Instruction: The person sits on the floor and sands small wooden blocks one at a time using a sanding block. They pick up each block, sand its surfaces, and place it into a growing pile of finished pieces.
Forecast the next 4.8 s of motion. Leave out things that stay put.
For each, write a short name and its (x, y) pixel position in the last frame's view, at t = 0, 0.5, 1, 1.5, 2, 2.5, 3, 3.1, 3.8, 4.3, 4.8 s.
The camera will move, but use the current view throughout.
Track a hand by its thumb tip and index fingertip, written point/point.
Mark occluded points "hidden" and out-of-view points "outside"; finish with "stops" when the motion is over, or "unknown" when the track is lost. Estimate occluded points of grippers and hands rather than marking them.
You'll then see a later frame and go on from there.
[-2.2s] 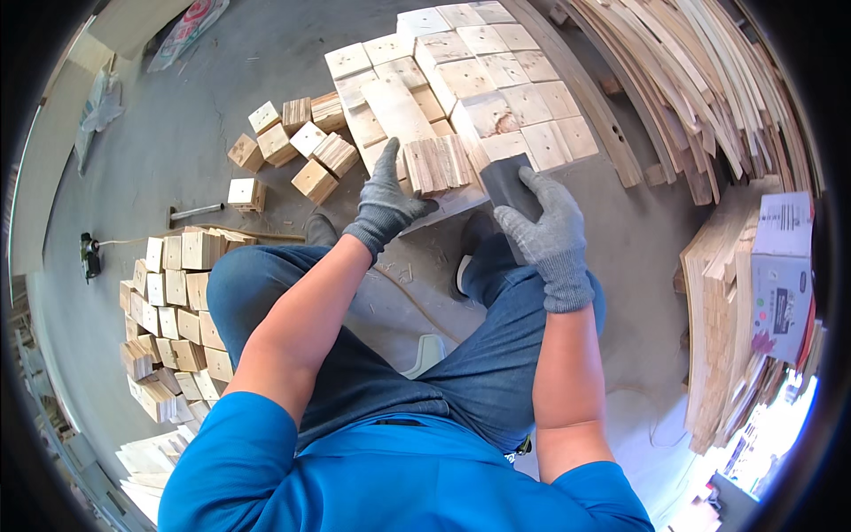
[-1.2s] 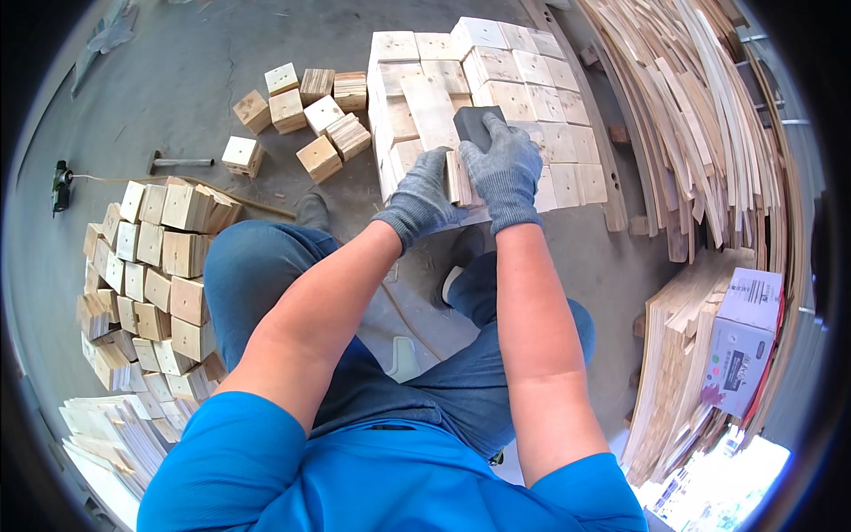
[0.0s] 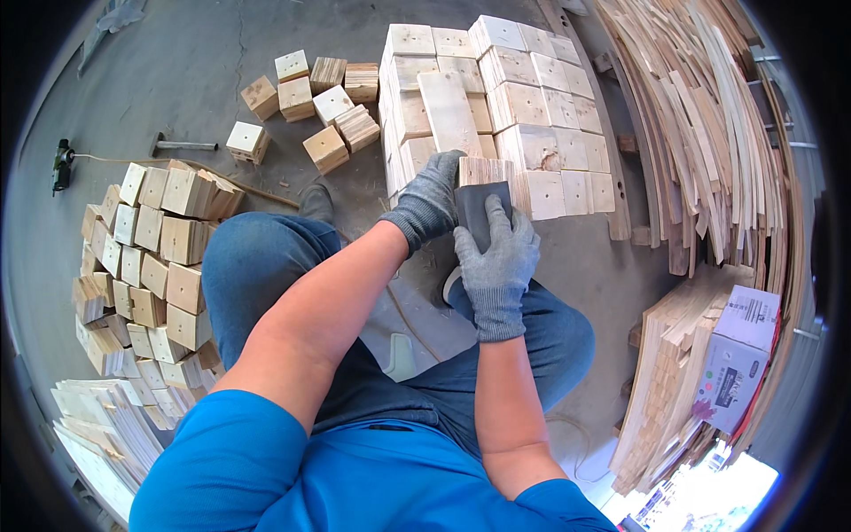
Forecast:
dark gray sanding block: (484, 213) (496, 151) (503, 162) (503, 213) (518, 138) (504, 186) (494, 204) (486, 225) (565, 177) (571, 193) (576, 191)
left hand: (465, 202)/(461, 155) (480, 212)/(460, 153) (478, 212)/(460, 154) (475, 212)/(464, 153) (486, 214)/(464, 152) (477, 210)/(463, 152) (479, 208)/(463, 152) (479, 208)/(466, 152) (475, 214)/(462, 151) (470, 210)/(456, 135) (470, 195)/(484, 141)
right hand: (464, 230)/(495, 195) (476, 170)/(507, 140) (486, 177)/(514, 150) (481, 233)/(518, 197) (500, 160)/(529, 130) (484, 205)/(517, 170) (474, 227)/(507, 187) (466, 246)/(500, 206) (551, 191)/(582, 165) (553, 210)/(585, 187) (557, 209)/(591, 187)

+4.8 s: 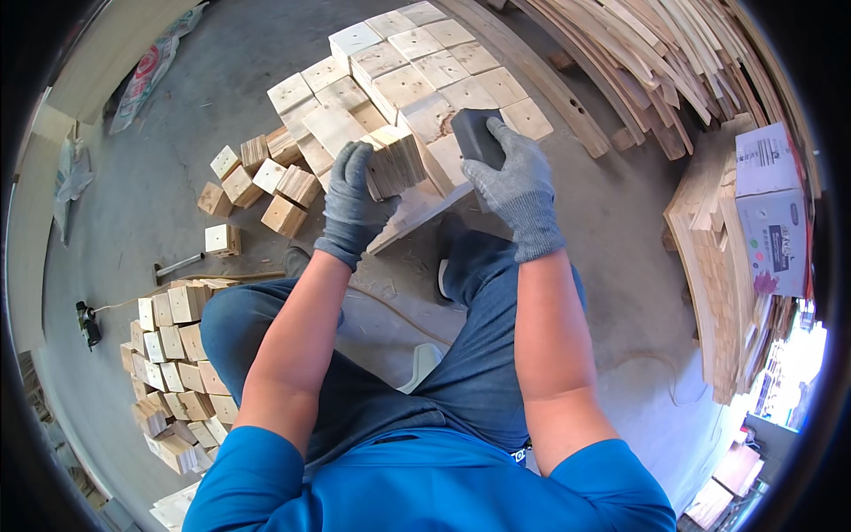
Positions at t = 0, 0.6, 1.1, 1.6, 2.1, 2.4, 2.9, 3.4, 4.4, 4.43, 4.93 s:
layered plywood block: (394, 161) (399, 180) (399, 180) (406, 191) (401, 185) (400, 175) (395, 183) (393, 190) (405, 178) stops
dark gray sanding block: (480, 137) (475, 144) (451, 176) (446, 199) (436, 200) (415, 201) (398, 146) (392, 159) (415, 134) (420, 148) (415, 135)
left hand: (394, 196)/(369, 146) (397, 225)/(389, 177) (398, 219)/(360, 154) (407, 222)/(372, 167) (407, 218)/(368, 167) (414, 210)/(374, 164) stops
right hand: (469, 165)/(496, 123) (466, 171)/(488, 129) (446, 210)/(461, 159) (437, 237)/(455, 184) (430, 238)/(446, 182) (410, 239)/(419, 186) (396, 175)/(404, 129) (390, 187)/(398, 141) (409, 165)/(422, 122) (412, 175)/(424, 131) (409, 161)/(424, 119)

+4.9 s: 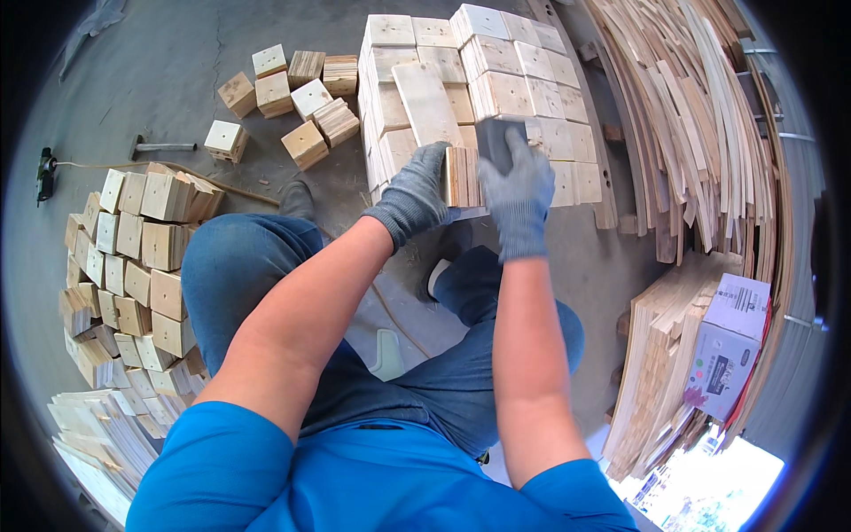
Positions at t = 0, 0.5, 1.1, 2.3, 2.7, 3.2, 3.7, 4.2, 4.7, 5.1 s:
layered plywood block: (467, 177) (476, 173) (475, 178) (467, 157) (473, 171) (461, 170) (451, 173) (465, 175) (463, 173) (473, 172)
dark gray sanding block: (501, 145) (492, 220) (541, 138) (562, 199) (556, 196) (526, 202) (492, 166) (491, 201) (498, 130) (472, 213)
left hand: (464, 209)/(445, 147) (465, 209)/(448, 147) (471, 212)/(446, 145) (444, 197)/(462, 145) (438, 210)/(466, 170) (443, 210)/(431, 131) (448, 205)/(440, 142) stops
right hand: (484, 165)/(516, 136) (470, 239)/(503, 204) (526, 151)/(555, 125) (544, 218)/(574, 192) (538, 217)/(569, 189) (505, 230)/(540, 193) (475, 190)/(506, 154) (470, 224)/(505, 186) (481, 148)/(507, 122) (451, 240)/(484, 200)

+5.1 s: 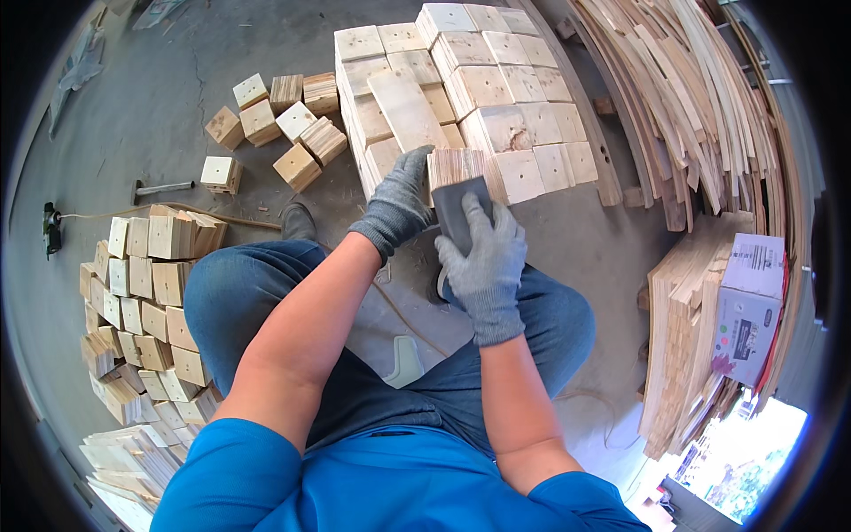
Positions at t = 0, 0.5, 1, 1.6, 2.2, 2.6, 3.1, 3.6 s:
layered plywood block: (460, 170) (450, 175) (455, 161) (409, 174) (359, 144) (351, 146) (364, 144) (392, 142)
dark gray sanding block: (463, 211) (458, 119) (543, 231) (582, 233) (589, 232) (581, 230) stops
left hand: (444, 205)/(429, 147) (454, 208)/(434, 145) (453, 199)/(432, 138) (404, 197)/(397, 157) (349, 171)/(348, 137) (348, 162)/(346, 146) (361, 162)/(360, 147) (379, 176)/(379, 140)
right hand: (445, 242)/(472, 196) (446, 144)/(468, 107) (524, 245)/(562, 213) (579, 234)/(595, 212) (596, 230)/(598, 211) (589, 227)/(591, 208) (586, 227)/(590, 206) (580, 225)/(583, 204)

